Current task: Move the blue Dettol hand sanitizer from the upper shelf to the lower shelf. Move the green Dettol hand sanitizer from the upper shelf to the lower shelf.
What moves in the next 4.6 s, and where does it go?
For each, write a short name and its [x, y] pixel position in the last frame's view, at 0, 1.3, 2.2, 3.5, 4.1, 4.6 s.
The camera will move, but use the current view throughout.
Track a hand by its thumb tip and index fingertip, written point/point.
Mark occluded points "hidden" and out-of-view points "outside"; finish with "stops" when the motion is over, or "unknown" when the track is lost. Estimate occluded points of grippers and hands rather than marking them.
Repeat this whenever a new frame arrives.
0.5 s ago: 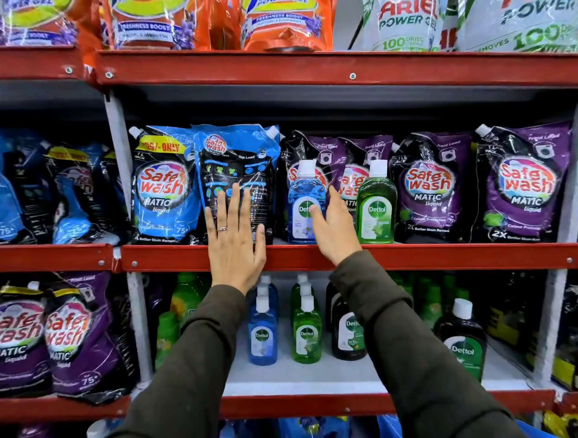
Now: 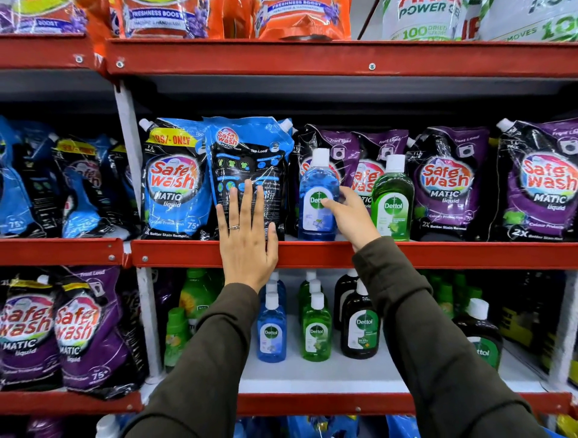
blue Dettol bottle: [319, 200] [277, 350] [270, 345] stops
green Dettol bottle: [392, 203] [392, 203] [392, 203] [392, 201] [391, 218] [356, 326]
left hand: [270, 225]/[256, 189] [242, 381]/[236, 357] [245, 380]/[236, 350] [345, 252]/[334, 217] [341, 273]/[332, 237] [316, 371]/[307, 332]
right hand: [322, 200]/[331, 190] [284, 355]/[287, 339] [287, 349]/[291, 332] [402, 205]/[403, 192] [402, 217]/[401, 202] [367, 328]/[366, 309]

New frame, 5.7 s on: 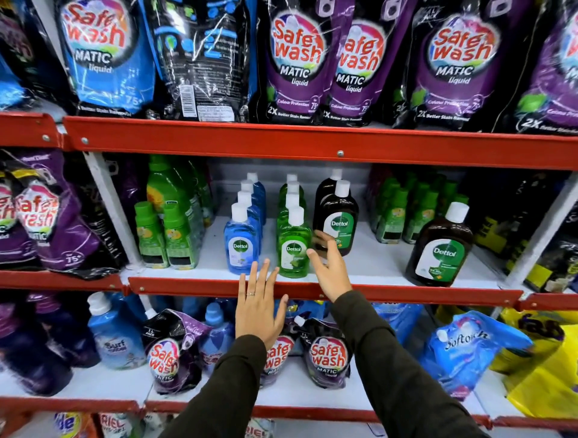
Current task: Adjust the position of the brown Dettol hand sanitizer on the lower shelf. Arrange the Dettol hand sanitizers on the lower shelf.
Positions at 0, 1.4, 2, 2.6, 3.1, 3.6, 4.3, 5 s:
brown Dettol bottle: [440, 250] [385, 238] [344, 241] [347, 241] [348, 240] [346, 241] stops
left hand: [284, 295]/[273, 269] [286, 296]/[273, 273] [288, 296]/[276, 271] [345, 260]/[320, 235] [337, 257]/[321, 242] [340, 259]/[321, 240] [274, 253]/[268, 239] [276, 248]/[273, 235]
right hand: [309, 250]/[314, 234] [383, 247]/[400, 228] [345, 251]/[353, 235] [368, 249]/[367, 238] [368, 251]/[358, 244] [366, 253]/[360, 244] [303, 260]/[308, 246] [298, 256]/[306, 244]

